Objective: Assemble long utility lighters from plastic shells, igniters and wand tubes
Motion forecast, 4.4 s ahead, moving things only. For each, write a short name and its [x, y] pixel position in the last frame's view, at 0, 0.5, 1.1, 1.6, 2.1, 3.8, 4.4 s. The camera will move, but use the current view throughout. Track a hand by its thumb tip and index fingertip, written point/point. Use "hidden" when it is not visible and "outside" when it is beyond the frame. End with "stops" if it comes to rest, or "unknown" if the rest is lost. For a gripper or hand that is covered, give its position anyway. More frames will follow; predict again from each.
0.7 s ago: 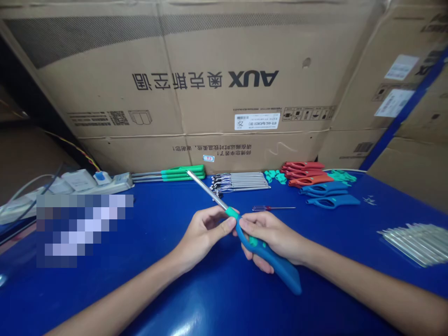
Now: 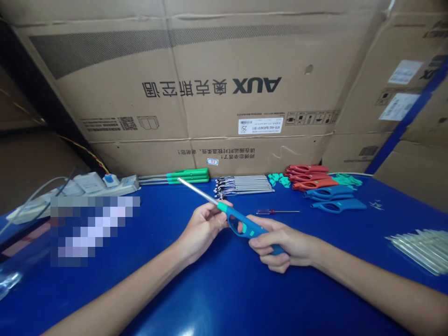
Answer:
blue utility lighter with metal wand: [234, 215] [233, 215] [233, 216] [225, 202] [220, 203] [222, 242] [206, 241]
left hand: [234, 214]/[232, 207] [235, 216]/[231, 208] [235, 217]/[232, 209] [225, 202]/[222, 197] [222, 199]/[222, 202] [234, 268]/[228, 259] [248, 253]/[251, 236]
right hand: [251, 245]/[242, 230] [247, 248]/[239, 233] [248, 250]/[240, 234] [261, 221]/[255, 211] [270, 218]/[262, 215] [382, 184]/[379, 188] [261, 239]/[254, 225]

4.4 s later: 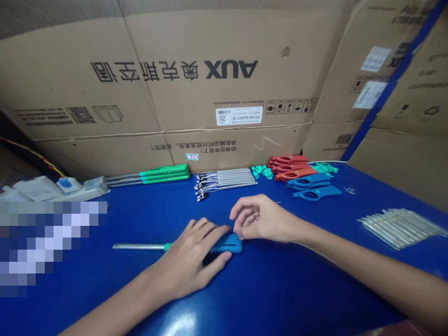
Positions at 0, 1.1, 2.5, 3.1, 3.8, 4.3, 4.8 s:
right hand: [239, 239]/[231, 224] [242, 242]/[237, 246] [247, 243]/[236, 247] [242, 242]/[237, 247] [236, 238]/[243, 247] [241, 241]/[240, 247] [235, 238]/[240, 242]

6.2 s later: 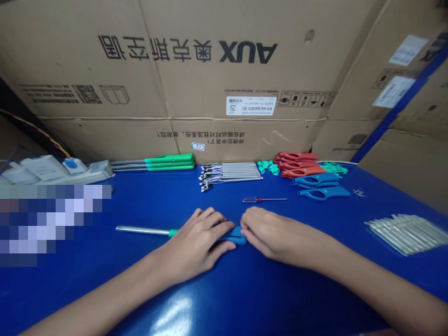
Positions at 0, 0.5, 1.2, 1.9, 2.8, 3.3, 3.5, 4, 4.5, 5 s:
small screwdriver with translucent red handle: [258, 200] [259, 186] [252, 200] [250, 202] [249, 205] [249, 207] stops
right hand: [245, 230]/[247, 232] [254, 191]/[258, 191] [246, 205]/[251, 202] [244, 209]/[249, 207] [244, 215]/[252, 185] [253, 214]/[248, 185] [254, 214]/[249, 183] [254, 214]/[249, 179] [251, 216]/[249, 181] [251, 218]/[244, 186]

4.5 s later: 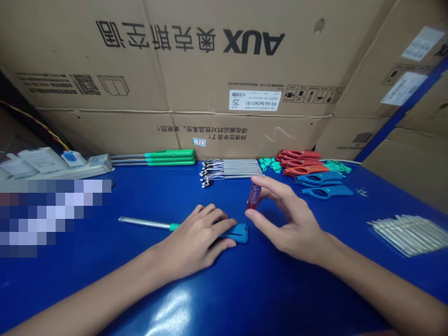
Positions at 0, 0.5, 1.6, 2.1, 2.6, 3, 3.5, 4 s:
right hand: [253, 213]/[252, 177] [253, 215]/[247, 182] [256, 213]/[252, 178] [254, 212]/[249, 180] [253, 216]/[250, 183] [253, 214]/[248, 181] [253, 213]/[248, 184] [253, 214]/[247, 185]

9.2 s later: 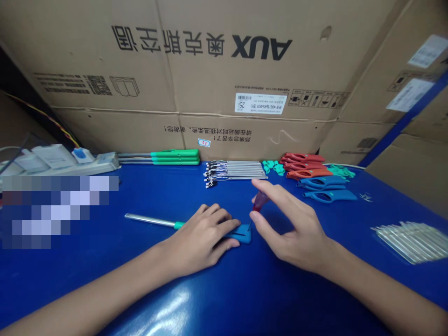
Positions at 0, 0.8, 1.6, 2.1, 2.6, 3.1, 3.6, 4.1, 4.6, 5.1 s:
right hand: [258, 212]/[250, 182] [259, 212]/[251, 186] [261, 212]/[247, 187] [254, 212]/[253, 190] [258, 216]/[250, 186] [256, 217]/[248, 186] [256, 212]/[249, 185] [259, 216]/[247, 187] [259, 214]/[247, 184] [255, 216]/[248, 191]

